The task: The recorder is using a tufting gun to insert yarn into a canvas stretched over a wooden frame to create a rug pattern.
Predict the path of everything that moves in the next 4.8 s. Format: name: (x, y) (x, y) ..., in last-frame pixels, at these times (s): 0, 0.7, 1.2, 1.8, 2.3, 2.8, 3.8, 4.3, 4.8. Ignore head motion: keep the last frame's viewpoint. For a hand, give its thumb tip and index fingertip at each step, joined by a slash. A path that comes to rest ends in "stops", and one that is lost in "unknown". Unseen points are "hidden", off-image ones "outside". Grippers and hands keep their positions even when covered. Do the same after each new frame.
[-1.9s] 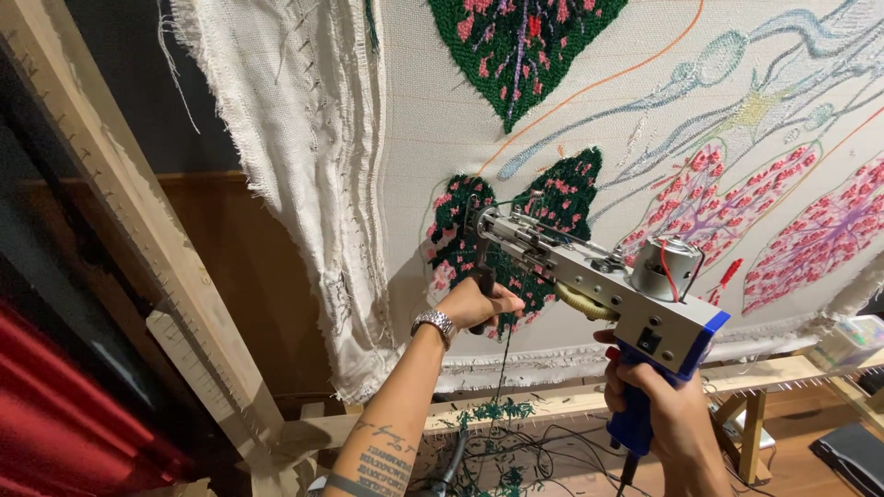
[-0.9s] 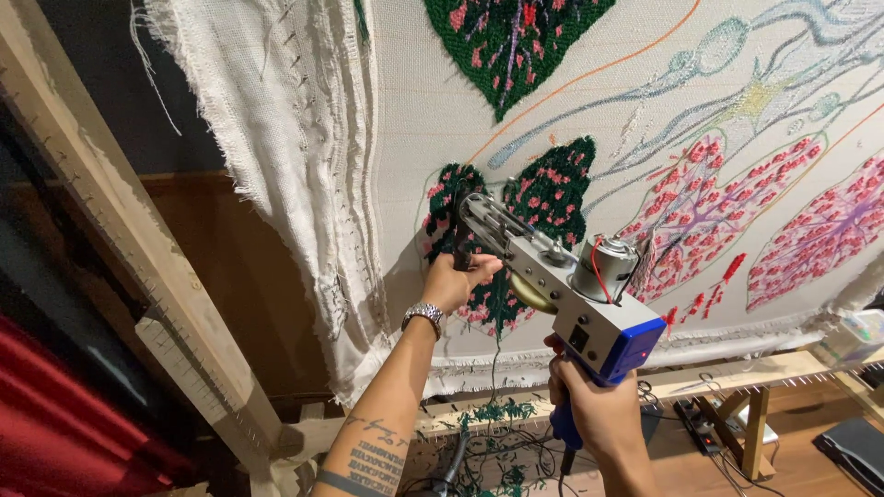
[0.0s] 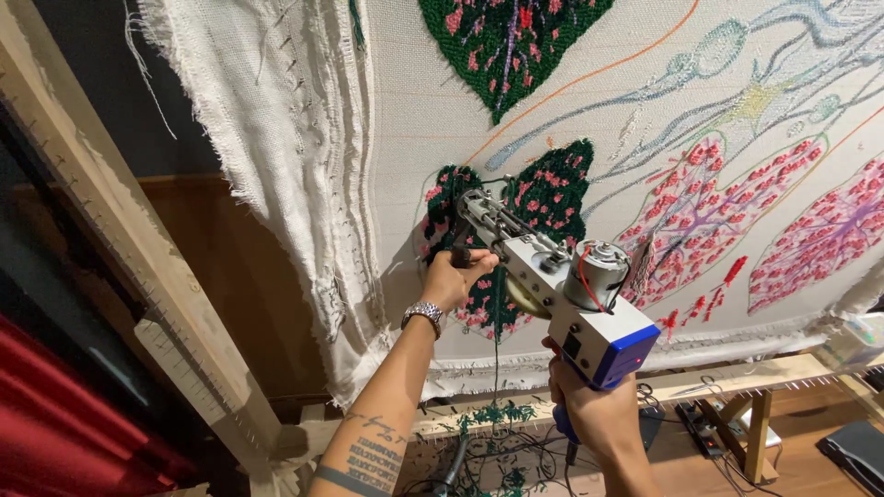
silver and blue tufting gun: (552, 287) (551, 287) (552, 290) (627, 316) (654, 326) (686, 339) (683, 355) (682, 368) (680, 397)
dark green yarn strand: (497, 345) (498, 347) (493, 348) (515, 351) (520, 350) (533, 347) (533, 369) (573, 374) (561, 380)
left hand: (489, 260)/(489, 256) (487, 256)/(490, 251) (487, 258)/(491, 253) (522, 303)/(537, 296) (547, 315)/(533, 316) (549, 328)/(561, 310) (545, 348)/(543, 351) (571, 334)/(567, 305) (574, 362)/(574, 363)
right hand: (556, 364)/(552, 345) (556, 366)/(552, 342) (559, 369)/(558, 344) (653, 413)/(641, 384) (670, 426)/(642, 385) (696, 444)/(660, 394) (711, 473)/(665, 417) (717, 481)/(688, 423) (709, 491)/(686, 440)

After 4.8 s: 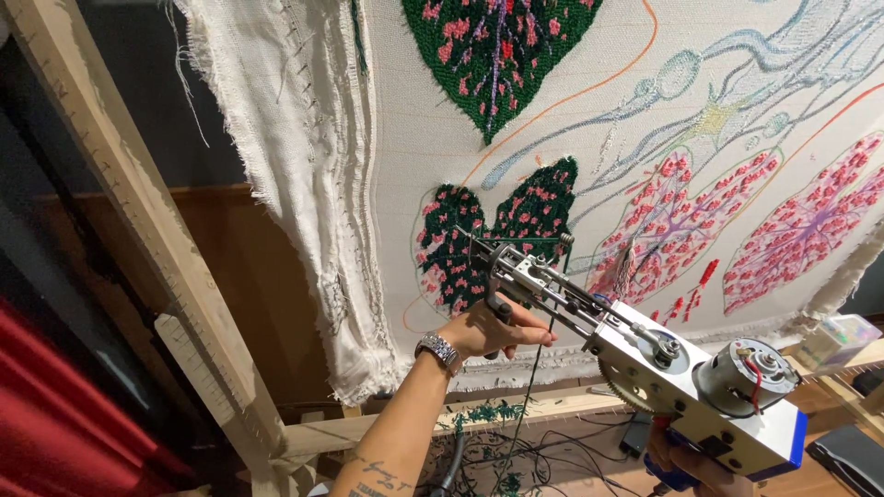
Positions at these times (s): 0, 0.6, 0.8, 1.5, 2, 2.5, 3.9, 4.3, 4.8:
silver and blue tufting gun: (642, 364) (649, 367) (647, 366) (605, 299) (620, 307) (639, 330) (672, 356) (673, 355) (675, 337)
dark green yarn strand: (539, 352) (538, 370) (537, 372) (491, 360) (495, 398) (511, 429) (523, 462) (522, 456) (533, 429)
left hand: (549, 335)/(551, 339) (552, 348)/(556, 340) (549, 351)/(554, 346) (503, 324)/(515, 311) (518, 343)/(523, 331) (540, 372)/(528, 355) (562, 384)/(569, 380) (561, 384)/(566, 391) (561, 359)/(571, 363)
right hand: (672, 449)/(654, 410) (681, 459)/(666, 423) (681, 460)/(665, 424) (693, 343)/(638, 350) (724, 343)/(639, 355) (734, 360)/(643, 375) (796, 402)/(682, 402) (798, 405)/(689, 402) (803, 395)/(695, 384)

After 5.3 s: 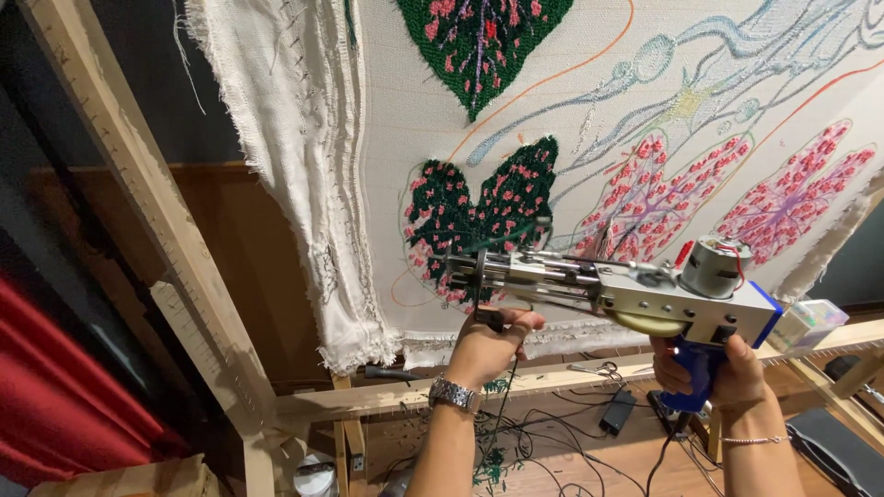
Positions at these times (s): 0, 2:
silver and blue tufting gun: (638, 294) (620, 342)
dark green yarn strand: (511, 376) (498, 350)
left hand: (536, 318)/(543, 321) (514, 297)/(507, 308)
right hand: (739, 342)/(665, 345) (632, 393)/(636, 361)

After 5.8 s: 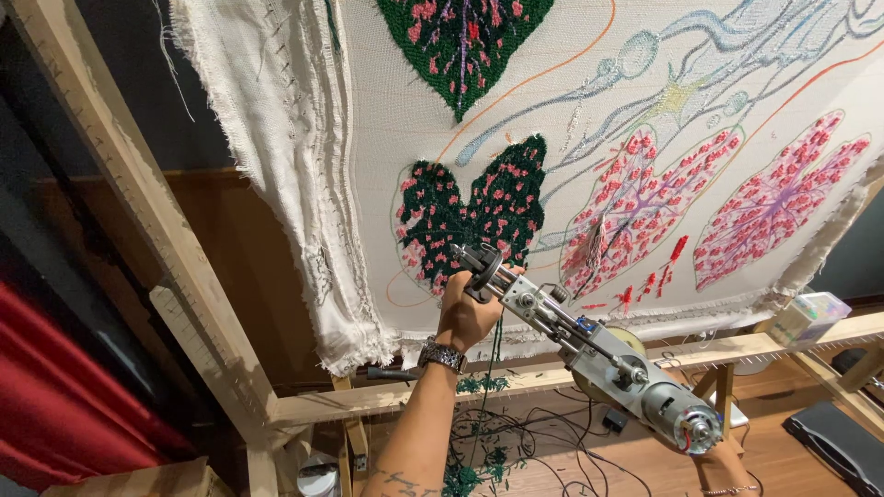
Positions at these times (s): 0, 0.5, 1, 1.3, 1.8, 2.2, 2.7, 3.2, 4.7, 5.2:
silver and blue tufting gun: (602, 363) (596, 367) (570, 355) (586, 383) (579, 353) (557, 295) (546, 292) (528, 290) (478, 371) (447, 395)
dark green yarn strand: (496, 345) (493, 346) (479, 332) (466, 388) (467, 349) hidden hidden hidden hidden hidden
left hand: (503, 283)/(519, 267) (505, 286)/(516, 264) (480, 256)/(482, 264) (477, 283)/(482, 265) (466, 257)/(470, 253) (432, 248)/(436, 266) (435, 264)/(443, 275) (431, 270)/(439, 276) (458, 259)/(469, 264) (446, 278)/(451, 287)

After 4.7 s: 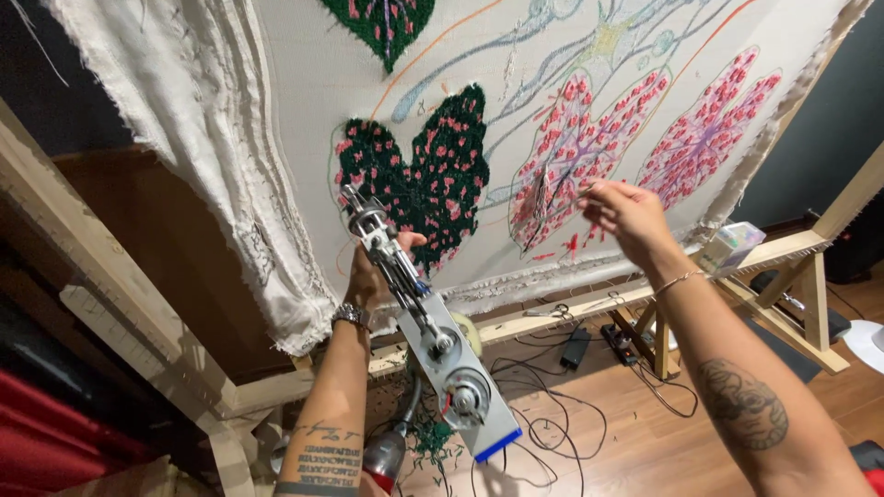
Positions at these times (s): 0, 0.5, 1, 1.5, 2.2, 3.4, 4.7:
silver and blue tufting gun: (434, 342) (409, 370) (441, 445) (456, 442) (471, 436) (484, 417) (489, 403)
dark green yarn strand: hidden hidden (523, 298) (531, 320) (489, 324) (498, 261) (476, 264)
left hand: (401, 235)/(414, 239) (394, 256)/(401, 265) (473, 366)/(457, 366) (441, 369)/(455, 383) (486, 305)/(488, 288) (484, 265)/(480, 281) (460, 263)/(475, 268)
right hand: (598, 184)/(586, 186) (569, 195)/(565, 180) (508, 242)/(504, 241) (507, 266)/(499, 272) (506, 298)/(502, 296) (507, 265)/(502, 257) (486, 271)/(483, 259)

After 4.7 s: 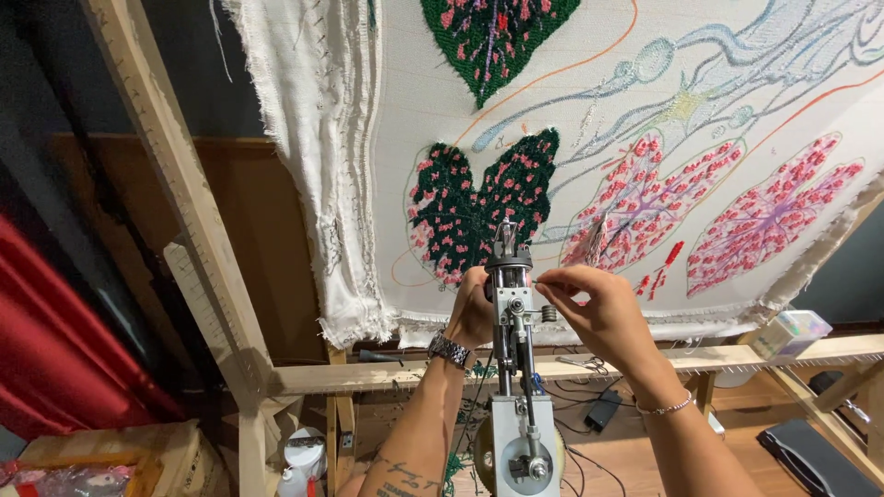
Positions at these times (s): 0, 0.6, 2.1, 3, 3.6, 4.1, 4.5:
silver and blue tufting gun: (521, 421) (501, 413) (514, 373) (525, 372) (533, 379) (534, 378) (539, 385)
dark green yarn strand: (533, 284) (526, 278) (539, 268) (550, 271) (555, 283) stops
left hand: (516, 281)/(528, 289) (500, 267)/(512, 275) (477, 277)/(483, 279) (466, 308)/(476, 287) (484, 290)/(470, 274) (487, 290)/(481, 283) (490, 290)/(488, 285)
right hand: (542, 292)/(541, 281) (543, 293)/(547, 257) (552, 276)/(555, 263) (558, 293)/(558, 274) (554, 294)/(552, 284) stops

